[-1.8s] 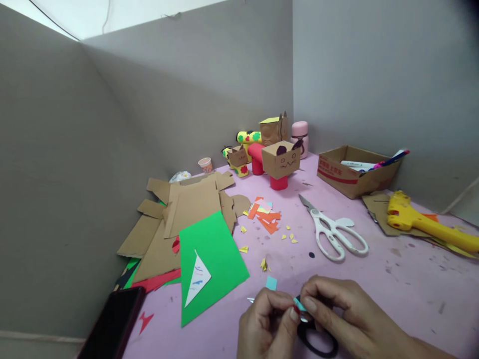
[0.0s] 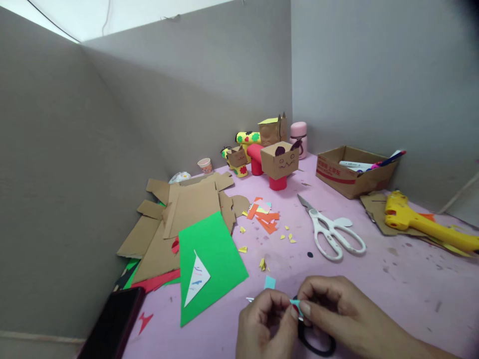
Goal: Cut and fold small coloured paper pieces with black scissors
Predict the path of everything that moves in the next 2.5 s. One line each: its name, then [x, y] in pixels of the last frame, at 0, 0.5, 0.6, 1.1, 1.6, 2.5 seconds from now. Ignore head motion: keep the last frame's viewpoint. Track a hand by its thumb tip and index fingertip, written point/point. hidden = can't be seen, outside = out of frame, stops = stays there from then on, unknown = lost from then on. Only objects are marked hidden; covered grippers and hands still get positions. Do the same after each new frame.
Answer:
left hand: [293, 307]/[295, 317] [294, 317]/[307, 316] [295, 315]/[304, 312] [294, 310]/[297, 309] [288, 316]/[304, 319] [292, 303]/[296, 318]

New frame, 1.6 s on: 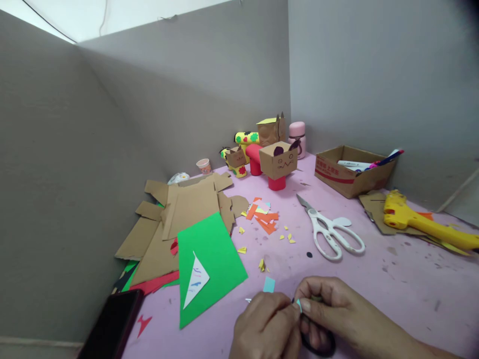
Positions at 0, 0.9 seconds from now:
left hand: [288, 317]/[304, 320] [291, 304]/[295, 319]

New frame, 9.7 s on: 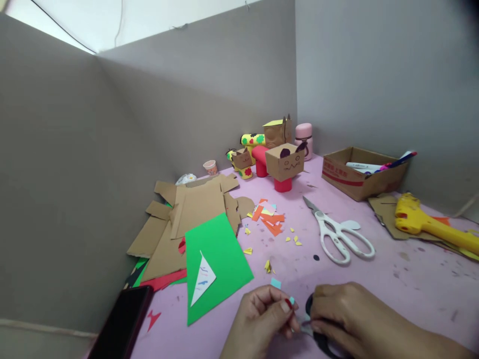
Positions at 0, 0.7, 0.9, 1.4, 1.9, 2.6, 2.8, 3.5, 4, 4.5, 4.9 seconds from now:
small light blue paper piece: [292, 300] [301, 308] [304, 311] [303, 308] [303, 307] [305, 309] [304, 308] [305, 311] [306, 307] [304, 307] [300, 307]
left hand: [295, 300]/[293, 315] [305, 308]/[301, 323] [308, 312]/[302, 329] [312, 311]/[311, 335] [310, 308]/[316, 328] [308, 311]/[316, 330] [308, 311]/[315, 326] [301, 313]/[316, 315] [304, 306]/[311, 321] [307, 304]/[312, 319] [302, 299]/[299, 315]

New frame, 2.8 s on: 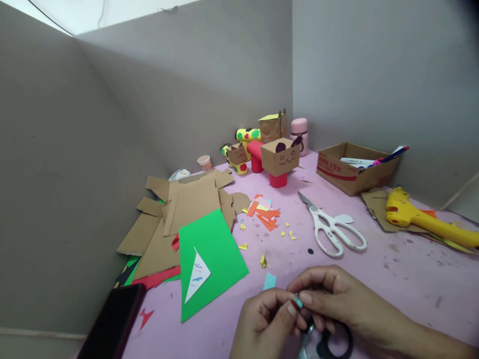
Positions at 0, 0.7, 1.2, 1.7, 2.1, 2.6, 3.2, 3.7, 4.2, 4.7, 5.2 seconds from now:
small light blue paper piece: [298, 301] [299, 304] [300, 300] [298, 300] [294, 300] [295, 298] [292, 296] [295, 296] [290, 292] [295, 296] [294, 296]
left hand: [302, 304]/[308, 319] [294, 306]/[310, 307] [298, 299]/[305, 313] [301, 297]/[306, 312] [296, 293]/[293, 308] [291, 288]/[293, 304] [292, 291]/[289, 306] [287, 287]/[290, 304] [293, 294]/[291, 310] [300, 296]/[298, 316] [298, 296]/[296, 315]
right hand: [292, 296]/[287, 297] [303, 305]/[282, 280] [310, 302]/[293, 274] [302, 301]/[288, 256] [296, 296]/[291, 274] [289, 297]/[302, 307] [288, 301]/[297, 309] [290, 298]/[300, 306] [292, 284]/[300, 302] [290, 289]/[301, 306] [290, 295]/[301, 309]

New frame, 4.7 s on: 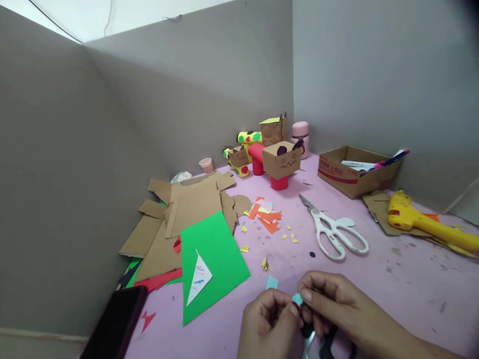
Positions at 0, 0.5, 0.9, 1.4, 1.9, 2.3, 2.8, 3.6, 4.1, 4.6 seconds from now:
small light blue paper piece: [297, 299] [296, 300] [295, 298] [299, 302] [299, 298] [298, 301] [288, 288] [281, 268] stops
small light blue paper cutout: hidden hidden hidden hidden hidden [319, 351] [319, 349] [300, 266] [294, 268] hidden
left hand: [303, 299]/[301, 319] [301, 299]/[299, 319] [301, 299]/[300, 318] [302, 301]/[302, 319] [302, 301]/[306, 315] [299, 297]/[298, 315] [281, 292]/[285, 303] [274, 272]/[281, 275] [275, 277]/[287, 277] [271, 291]/[288, 279]
right hand: [292, 292]/[303, 309] [292, 298]/[303, 312] [294, 294]/[304, 310] [291, 297]/[304, 310] [292, 293]/[303, 307] [293, 297]/[302, 308] [334, 355]/[325, 356] [303, 260]/[299, 271] [305, 272]/[291, 272] [302, 278]/[292, 283]

